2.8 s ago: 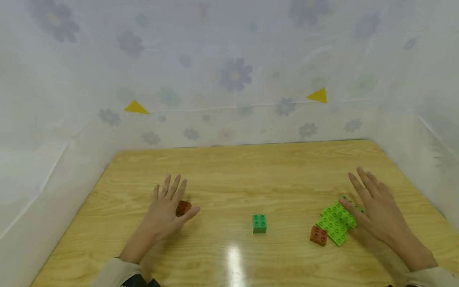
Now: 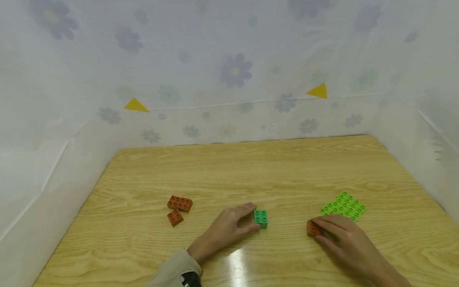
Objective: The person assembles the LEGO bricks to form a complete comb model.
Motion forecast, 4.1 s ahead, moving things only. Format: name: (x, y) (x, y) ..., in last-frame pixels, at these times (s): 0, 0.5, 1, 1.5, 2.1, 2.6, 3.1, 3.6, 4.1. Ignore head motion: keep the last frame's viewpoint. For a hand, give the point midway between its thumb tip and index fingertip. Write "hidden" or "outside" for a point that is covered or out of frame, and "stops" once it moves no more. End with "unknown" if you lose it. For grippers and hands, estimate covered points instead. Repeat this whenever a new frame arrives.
brown square LEGO brick: (313, 228) (296, 221) (278, 214) (265, 215) (260, 215) stops
right hand: (315, 230) (299, 222) (280, 217) (267, 217) (261, 217) (261, 217) (258, 217) (259, 217) (266, 216)

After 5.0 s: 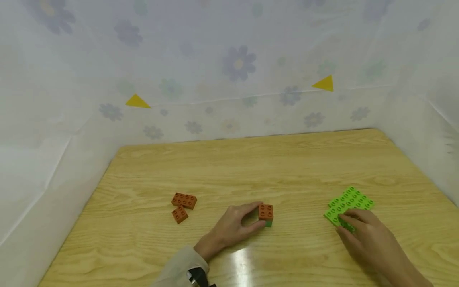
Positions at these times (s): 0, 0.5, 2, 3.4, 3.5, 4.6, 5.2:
lime green rectangular LEGO plate: (339, 221) (333, 224) (299, 207) (272, 208) stops
right hand: (340, 225) (335, 227) (304, 209) (275, 211) stops

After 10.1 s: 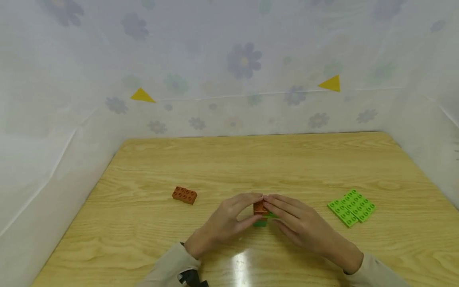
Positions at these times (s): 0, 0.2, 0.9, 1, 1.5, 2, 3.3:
right hand: (271, 213) (270, 213) (271, 213) (271, 213) (270, 214) (274, 216) (325, 216)

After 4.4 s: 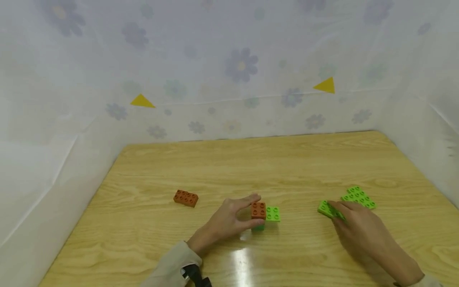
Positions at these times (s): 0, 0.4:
lime green rectangular LEGO plate: (332, 211) (323, 206)
right hand: (333, 214) (324, 208)

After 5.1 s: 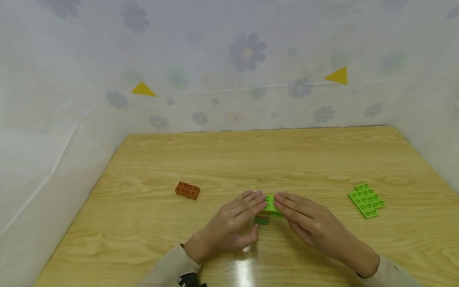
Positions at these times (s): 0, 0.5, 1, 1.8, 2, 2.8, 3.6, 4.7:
brown square LEGO brick: (181, 189) (181, 189) (181, 191) (180, 194) (181, 195) (213, 187) (251, 200) (264, 202)
left hand: (264, 216) (254, 207) (197, 190) (184, 194) (183, 195) (216, 188) (253, 200) (263, 205)

